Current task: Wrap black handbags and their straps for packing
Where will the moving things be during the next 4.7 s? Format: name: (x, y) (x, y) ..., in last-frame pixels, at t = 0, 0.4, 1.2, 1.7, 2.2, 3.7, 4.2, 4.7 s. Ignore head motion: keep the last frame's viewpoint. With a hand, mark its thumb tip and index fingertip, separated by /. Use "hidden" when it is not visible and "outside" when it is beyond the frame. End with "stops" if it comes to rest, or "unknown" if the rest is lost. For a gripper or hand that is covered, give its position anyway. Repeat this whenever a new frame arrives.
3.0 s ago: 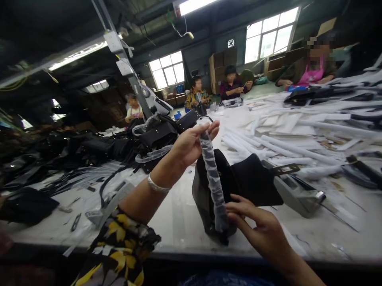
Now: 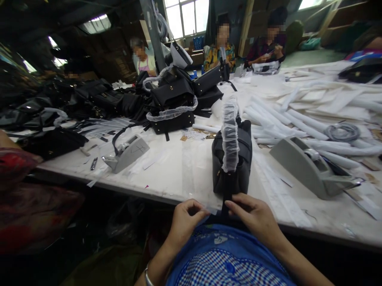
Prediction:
black handbag with wrapped handle: (232, 161) (232, 161) (231, 156) (226, 156) (227, 160) hidden hidden (227, 164)
clear plastic strap sleeve: (211, 212) (212, 215) (222, 201) (218, 206) (219, 195) hidden hidden (204, 198)
left hand: (208, 211)/(205, 214) (210, 215)/(208, 216) (219, 187)/(219, 186) (217, 194)/(217, 191) (220, 211)/(229, 203) unknown
right hand: (225, 202)/(226, 205) (224, 203)/(225, 207) (225, 193)/(223, 191) (218, 185)/(221, 193) (218, 184)/(223, 198) (335, 166)/(331, 170) (381, 179)/(363, 181) (299, 198)/(294, 203)

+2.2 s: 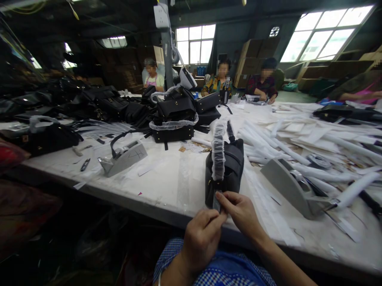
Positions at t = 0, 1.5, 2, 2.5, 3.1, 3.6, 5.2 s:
black handbag with wrapped handle: (225, 171) hidden hidden (223, 176) (221, 176) (221, 176) (223, 181)
clear plastic strap sleeve: (217, 204) hidden hidden (201, 208) (201, 220) (206, 215) (213, 212)
right hand: (216, 193)/(220, 208) (316, 186)/(313, 190) (352, 199)/(339, 201) (288, 212)/(284, 218) (205, 206)/(210, 220) (211, 212)/(208, 218) (221, 210)/(237, 186)

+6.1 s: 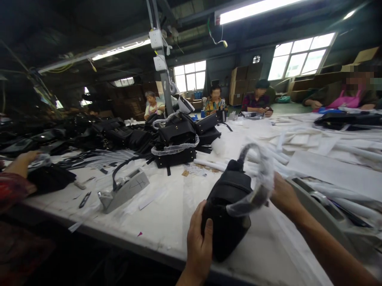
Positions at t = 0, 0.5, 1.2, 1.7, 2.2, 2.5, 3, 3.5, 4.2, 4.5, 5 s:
black handbag with wrapped handle: (228, 211) (230, 212) (230, 212) (233, 207) (231, 208) (230, 208) (229, 204) (231, 206) (231, 204) stops
clear plastic strap sleeve: hidden hidden hidden (203, 231) (202, 282) (198, 270) (196, 285) (204, 275) (210, 243) (207, 245) (212, 236)
left hand: (206, 220)/(205, 203) (203, 186)/(200, 187) (205, 181)/(202, 179) (207, 229)/(202, 219) (208, 261)/(199, 253) (200, 279)/(193, 264) outside/(192, 272) (207, 261)/(202, 249) (209, 229)/(206, 223) (207, 233)/(207, 230) (210, 256)/(218, 236)
right hand: (260, 179)/(261, 167) (267, 243)/(269, 224) (232, 272)/(223, 264) (223, 256)/(220, 237) (223, 255)/(219, 254) (213, 249)/(214, 261) (210, 255)/(212, 272) (220, 252)/(216, 248) (210, 233)/(209, 240) (213, 224)/(214, 241) (215, 225)/(216, 247)

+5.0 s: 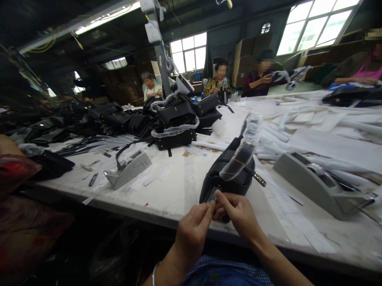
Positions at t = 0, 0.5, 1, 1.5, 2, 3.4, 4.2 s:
black handbag with wrapped handle: (229, 175) (229, 176) (226, 186) (225, 184) (224, 184) (227, 180) (227, 178)
clear plastic strap sleeve: (211, 201) (208, 223) (214, 201) (213, 201) (213, 201) (215, 207) (219, 210)
left hand: (209, 217)/(217, 201) (201, 210)/(205, 208) (220, 210)/(210, 206) (220, 212)/(208, 207) (217, 213)/(207, 207) (215, 216)/(216, 222) (216, 218)/(218, 222)
right hand: (214, 192)/(214, 210) (214, 192)/(217, 211) (277, 189)/(271, 192) (361, 175)/(347, 181) (370, 207)/(375, 212) (218, 206)/(218, 217) (211, 216)/(204, 210)

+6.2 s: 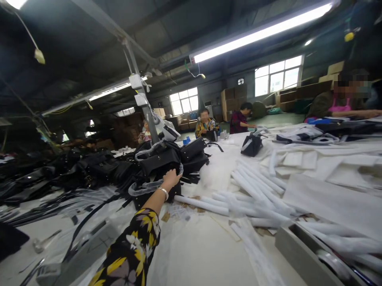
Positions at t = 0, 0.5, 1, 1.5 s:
black handbag with wrapped handle: (160, 161) (159, 166) (187, 234) outside
left hand: (186, 172)/(184, 168) (162, 142)/(160, 143) (151, 133)/(143, 143) outside/(204, 262)

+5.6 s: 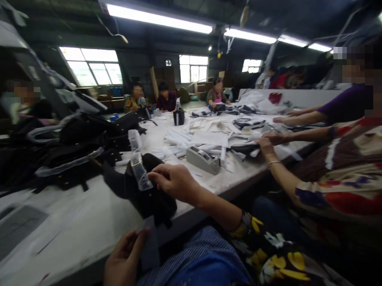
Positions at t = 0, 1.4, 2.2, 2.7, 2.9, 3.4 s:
black handbag with wrapped handle: (149, 189) (147, 192) (146, 191) (148, 192) (143, 190) (141, 188)
clear plastic strap sleeve: (149, 242) (152, 251) (155, 248) (153, 258) (153, 248) (155, 228)
left hand: (146, 234)/(142, 232) (156, 260)/(147, 257) (157, 256)/(148, 251) (154, 245)/(146, 239) (150, 230)/(142, 226) (146, 211)/(141, 209)
right hand: (149, 182)/(149, 182) (156, 232)/(160, 230) (154, 230)/(159, 231) (154, 231)/(158, 232) (154, 222)/(153, 218) (153, 218)/(154, 220)

